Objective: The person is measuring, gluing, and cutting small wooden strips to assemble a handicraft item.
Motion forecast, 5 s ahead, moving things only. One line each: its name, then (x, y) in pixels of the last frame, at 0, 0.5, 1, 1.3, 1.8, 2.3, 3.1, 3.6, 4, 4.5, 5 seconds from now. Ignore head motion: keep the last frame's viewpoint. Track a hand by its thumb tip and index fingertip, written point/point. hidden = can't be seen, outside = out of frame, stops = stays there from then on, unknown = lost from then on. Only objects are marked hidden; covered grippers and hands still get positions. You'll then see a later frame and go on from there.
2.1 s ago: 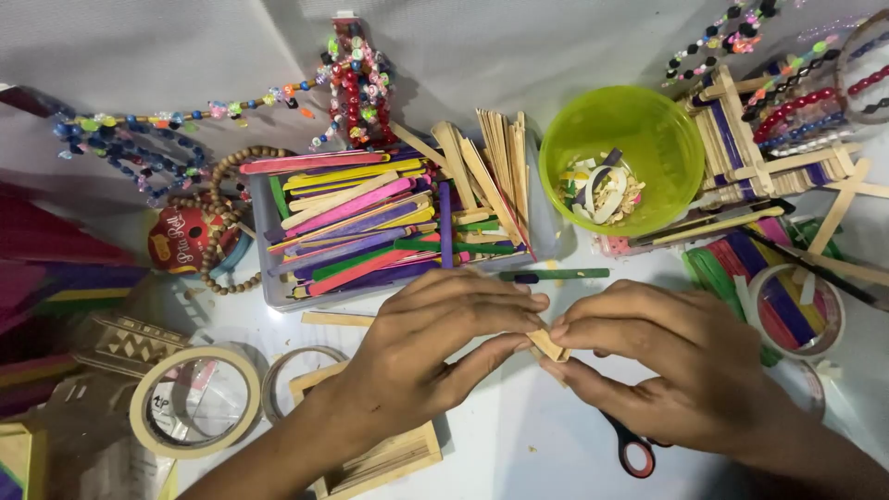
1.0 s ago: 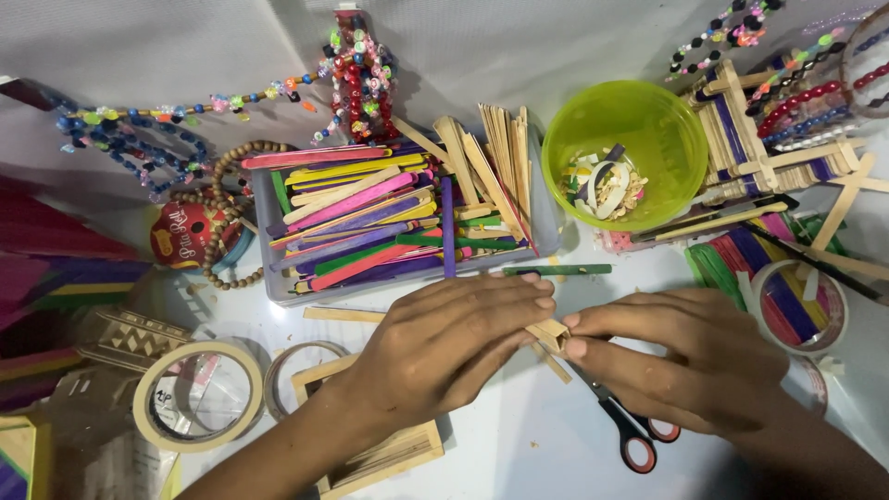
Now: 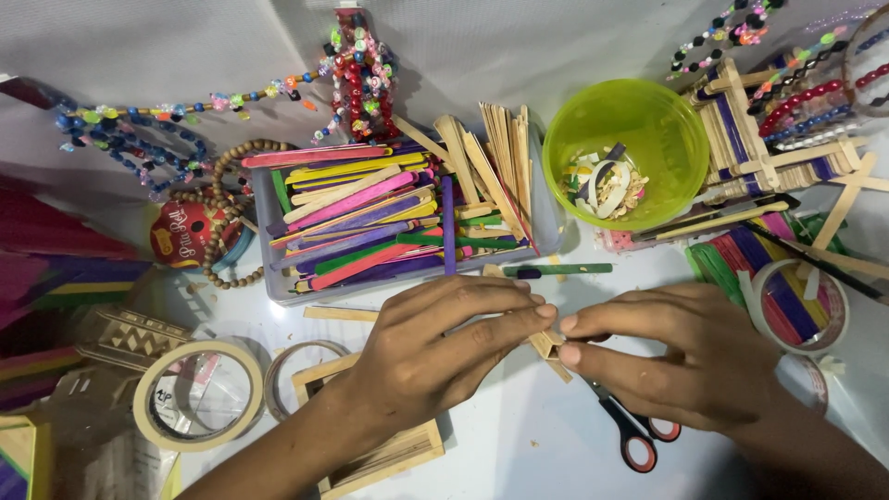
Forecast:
square tube of plain wooden craft sticks: (539, 336) (543, 340) (543, 339) (536, 338) (537, 346) (531, 346) (534, 358) (524, 368) (528, 370) (548, 359) (520, 304)
left hand: (527, 331)/(548, 311) (527, 328)/(551, 315) (531, 336)/(542, 320) (549, 361)/(542, 317) (552, 379)/(555, 320) (552, 384)/(551, 318) (545, 385)/(551, 331) (550, 397)/(549, 323) (548, 405)/(556, 341) (526, 357)/(551, 349) (499, 342)/(546, 343)
right hand: (577, 365)/(560, 348) (568, 365)/(566, 351) (567, 354)/(563, 353) (574, 344)/(587, 337) (564, 340)/(570, 329) (562, 345)/(578, 323) (556, 358)/(568, 335) (547, 370)/(566, 319) (552, 369)/(571, 338) (560, 365)/(570, 343) (563, 360)/(573, 348)

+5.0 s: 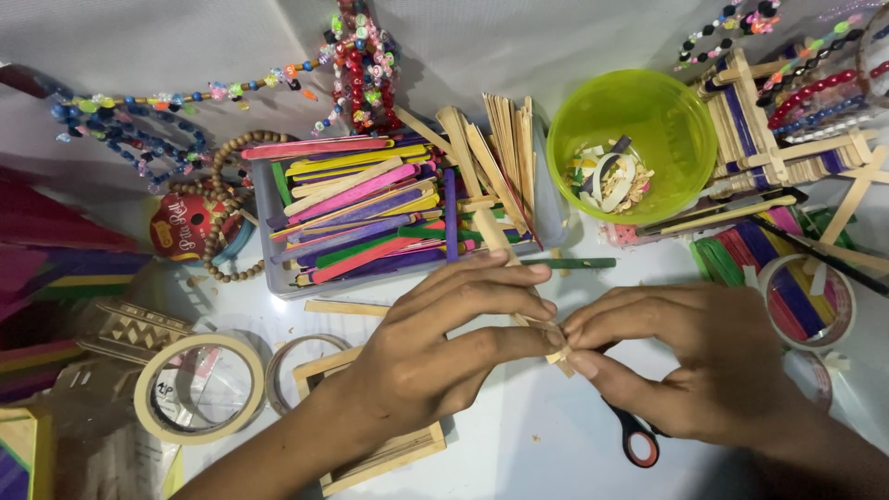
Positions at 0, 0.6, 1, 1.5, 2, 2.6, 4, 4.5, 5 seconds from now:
square tube of plain wooden craft sticks: (525, 299) (528, 319) (545, 350) (550, 358) (549, 362) (530, 342) (528, 307) (524, 293) (545, 316)
left hand: (504, 337)/(551, 339) (547, 361)/(559, 340) (550, 353)/(558, 335) (536, 358)/(565, 344) (545, 358)/(557, 345) (528, 381)/(537, 367) (528, 331)/(512, 269) (519, 312)/(513, 269) (535, 336)/(542, 295)
right hand: (568, 355)/(579, 343) (573, 362)/(580, 333) (569, 369)/(577, 353) (596, 385)/(573, 366) (564, 365)/(582, 354) (546, 374)/(552, 331) (542, 349)/(549, 332) (536, 339)/(545, 316) (566, 323)/(589, 313)

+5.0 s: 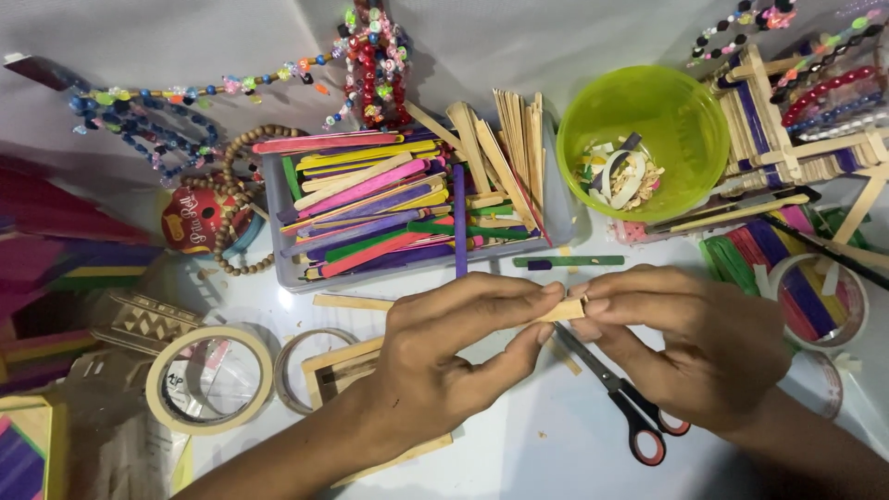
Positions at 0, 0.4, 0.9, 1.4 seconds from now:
square tube of plain wooden craft sticks: (556, 311) (545, 313) (546, 314) (539, 292)
left hand: (546, 331)/(554, 291) (547, 331)/(556, 272) (546, 329)/(550, 293) (533, 309)/(537, 278)
right hand: (576, 319)/(600, 310) (578, 317)/(609, 295) (579, 313)/(609, 296) (792, 264)/(780, 246)

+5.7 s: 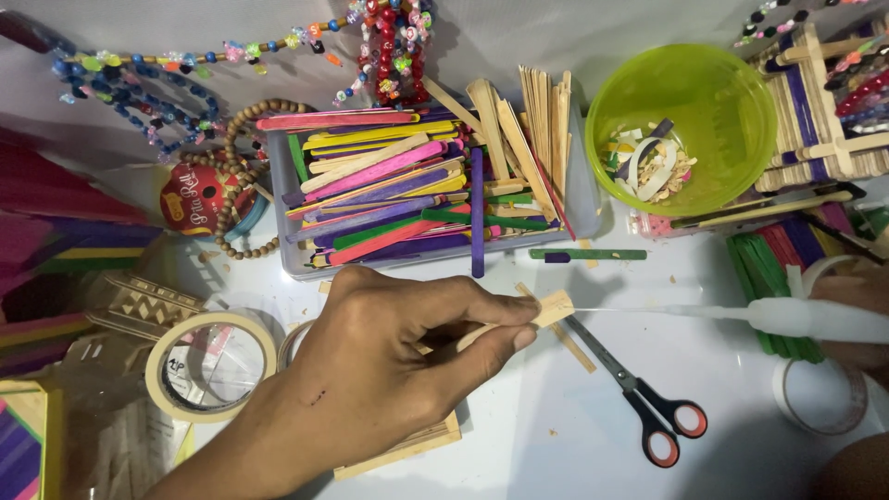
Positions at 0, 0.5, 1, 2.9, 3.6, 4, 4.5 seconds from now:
square tube of plain wooden craft sticks: (528, 319) (530, 320) (516, 340) (568, 391) (575, 377) (583, 375) (579, 364)
left hand: (519, 333)/(529, 316) (517, 334)/(527, 320) (516, 362)/(527, 339) (533, 415)/(533, 402) (533, 398)/(556, 373) (538, 399)/(537, 378) (564, 364)/(560, 346)

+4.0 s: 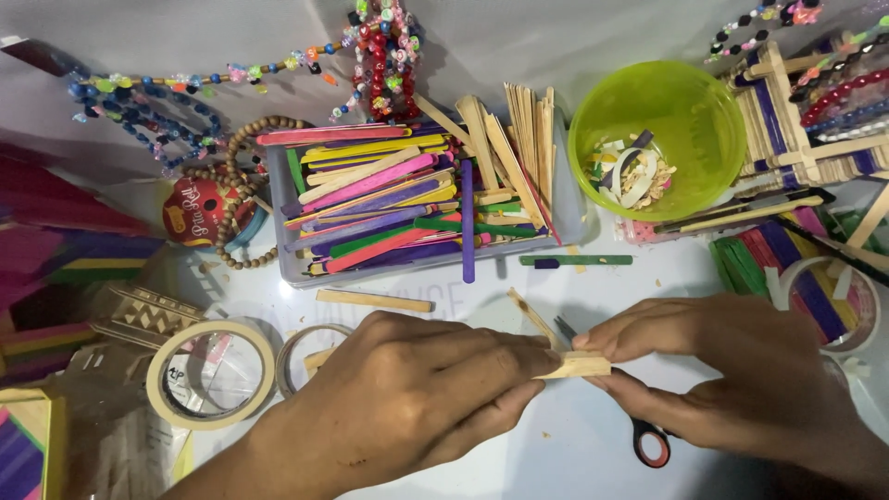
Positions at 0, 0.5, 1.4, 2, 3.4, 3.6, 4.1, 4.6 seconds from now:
square tube of plain wooden craft sticks: (572, 367) (568, 356) (564, 350) (567, 353) (556, 346) (557, 347) (549, 339) (564, 350)
left hand: (528, 388)/(528, 368) (552, 354)/(549, 338) (556, 344)/(571, 326) (561, 346)/(570, 329) (559, 342)/(564, 328) (559, 346)/(568, 327) (538, 356)/(558, 338) (530, 365)/(566, 361)
right hand: (593, 376)/(606, 353) (576, 364)/(593, 357) (588, 373)/(590, 370) (587, 368)/(591, 365) (574, 361)/(585, 345) (567, 357)/(582, 344) (563, 369)/(591, 324) (585, 360)/(595, 341)

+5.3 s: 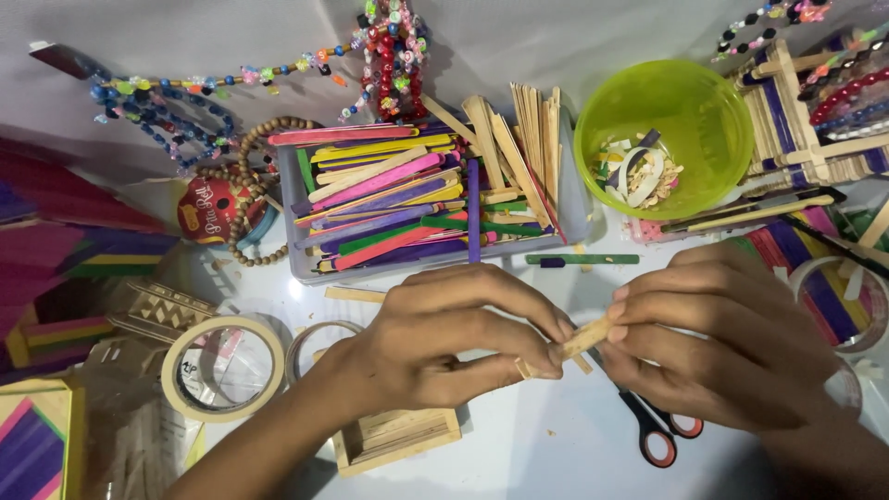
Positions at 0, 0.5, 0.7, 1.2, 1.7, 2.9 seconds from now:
square tube of plain wooden craft sticks: (572, 344) (556, 362) (552, 359) (548, 373) (576, 353) (597, 329)
left hand: (538, 364)/(563, 363) (542, 371)/(560, 359) (532, 364)/(554, 358) (537, 377)/(565, 369) (528, 375)/(544, 371) (509, 349)/(505, 332)
right hand: (594, 341)/(619, 342) (566, 353)/(580, 342) (562, 348)/(581, 339) (569, 363)/(586, 347) (592, 357)/(606, 348) (784, 268)/(796, 215)

